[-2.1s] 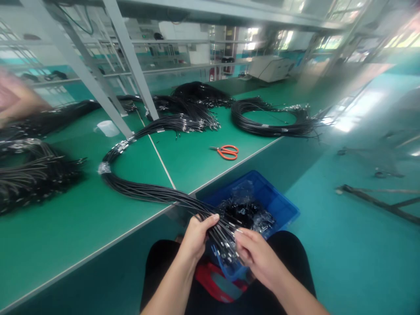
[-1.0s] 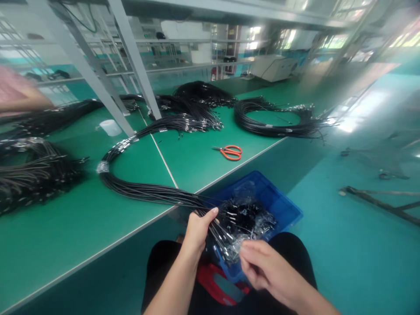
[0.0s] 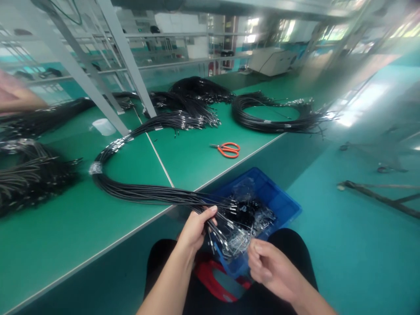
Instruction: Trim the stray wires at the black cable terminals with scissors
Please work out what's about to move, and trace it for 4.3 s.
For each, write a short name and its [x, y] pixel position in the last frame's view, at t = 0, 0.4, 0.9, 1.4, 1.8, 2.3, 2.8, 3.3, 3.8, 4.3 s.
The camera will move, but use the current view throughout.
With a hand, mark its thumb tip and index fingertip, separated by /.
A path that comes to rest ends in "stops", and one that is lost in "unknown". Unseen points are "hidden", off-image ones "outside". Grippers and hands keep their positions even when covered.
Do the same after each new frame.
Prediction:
left hand: [218, 208]/[215, 223] [219, 210]/[215, 222] [216, 204]/[216, 213] [214, 203]/[216, 206] [215, 202]/[216, 202] [215, 220]/[211, 222] [217, 218]/[212, 223] [216, 208]/[217, 213] [216, 207]/[218, 208] [214, 204]/[216, 203]
right hand: [250, 246]/[257, 259] [221, 232]/[227, 250] [226, 240]/[236, 259] [224, 237]/[225, 252] [240, 228]/[238, 226] [226, 238]/[228, 250] [221, 234]/[221, 237] [220, 238]/[222, 244] [222, 236]/[221, 250] [232, 242]/[235, 258]

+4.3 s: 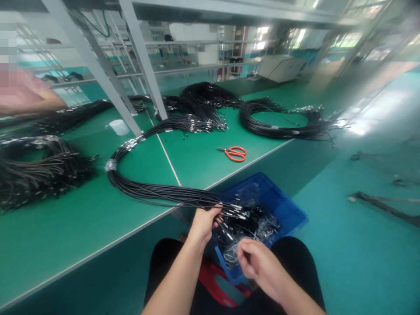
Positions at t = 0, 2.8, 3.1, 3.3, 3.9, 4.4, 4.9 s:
long black cable bundle with metal terminals: [133, 189] [23, 314] [53, 277] [89, 220] [103, 227] [99, 219] [101, 219]
right hand: [236, 243]/[239, 259] [266, 226]/[249, 215] [223, 239]/[217, 234] [223, 224]/[215, 215] [253, 233]/[251, 217] [228, 246]/[232, 259] [229, 246]/[231, 262]

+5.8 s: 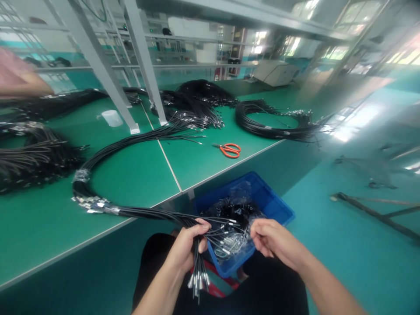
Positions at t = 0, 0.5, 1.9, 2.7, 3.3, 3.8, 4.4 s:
left hand: [208, 228]/[208, 228] [207, 229]/[208, 231] [210, 227]/[208, 228] [215, 215]/[213, 215] [220, 232]/[221, 234] [219, 229]/[219, 229] [216, 219]/[215, 228]
right hand: [250, 230]/[249, 241] [247, 218]/[253, 238] [225, 241]/[233, 252] [215, 247]/[224, 252] [233, 227]/[232, 246] [239, 240]/[244, 256] [237, 250]/[245, 265]

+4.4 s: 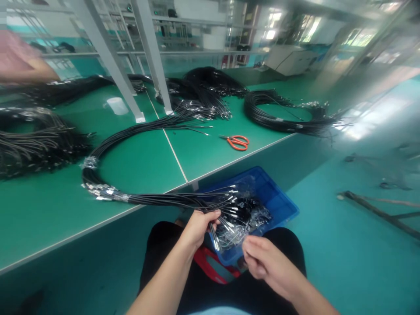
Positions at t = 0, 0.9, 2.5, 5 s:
long black cable bundle with metal terminals: [102, 190] [102, 189] [111, 188] [122, 208]
left hand: [220, 209]/[219, 218] [225, 212]/[218, 218] [214, 199]/[217, 197] [185, 187]/[179, 184]
right hand: [241, 240]/[249, 255] [230, 235]/[229, 249] [246, 208]/[242, 209] unknown

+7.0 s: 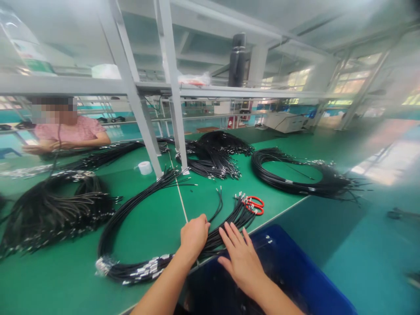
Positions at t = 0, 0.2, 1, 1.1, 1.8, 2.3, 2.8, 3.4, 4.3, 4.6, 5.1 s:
long black cable bundle with metal terminals: [131, 273] [129, 274] [132, 274] [134, 271] [136, 267] [136, 267] [136, 267] [136, 267] [143, 266] stops
orange-handled scissors: [253, 204] [253, 204] [253, 204] [254, 203] [291, 225] [248, 229] outside [335, 304] [336, 301] [333, 307] [337, 314]
left hand: [209, 224]/[205, 223] [209, 229]/[203, 228] [204, 227]/[208, 225] [205, 226]/[208, 224] [261, 279]/[263, 272] [289, 314]/[281, 313] [299, 289]/[308, 297] [283, 282]/[294, 292] [211, 228]/[207, 232] [208, 227]/[204, 232] [278, 286]/[279, 272]
right hand: [225, 255]/[219, 229] [220, 255]/[216, 228] [253, 205]/[253, 201] [252, 205]/[253, 200] [291, 227]/[285, 213] [246, 227]/[244, 221] [348, 302]/[350, 288] [304, 275]/[311, 267] [307, 273]/[314, 266] [304, 281]/[311, 274] [306, 284]/[312, 273]

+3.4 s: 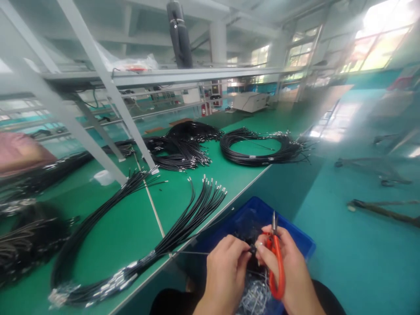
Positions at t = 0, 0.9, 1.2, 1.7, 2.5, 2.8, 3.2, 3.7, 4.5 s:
long black cable bundle with metal terminals: [95, 291] [105, 289] [100, 290] stops
orange-handled scissors: [276, 256] [280, 253] [277, 259] [278, 265] [272, 275] [270, 271] [266, 269] [261, 268] [259, 264]
left hand: [244, 251]/[252, 257] [184, 223]/[181, 228] [180, 224]/[177, 229] [237, 257]/[237, 245] [245, 265]/[246, 270] [248, 266]/[247, 272] [248, 266]/[247, 268] [240, 255]/[245, 259] [227, 250]/[236, 251]
right hand: [256, 240]/[265, 231] [261, 237]/[268, 228] [258, 245]/[267, 236] [258, 248]/[265, 235] [254, 253]/[263, 240] [251, 253]/[262, 240] [252, 252]/[257, 244] [247, 253]/[249, 244] [247, 250]/[251, 243]

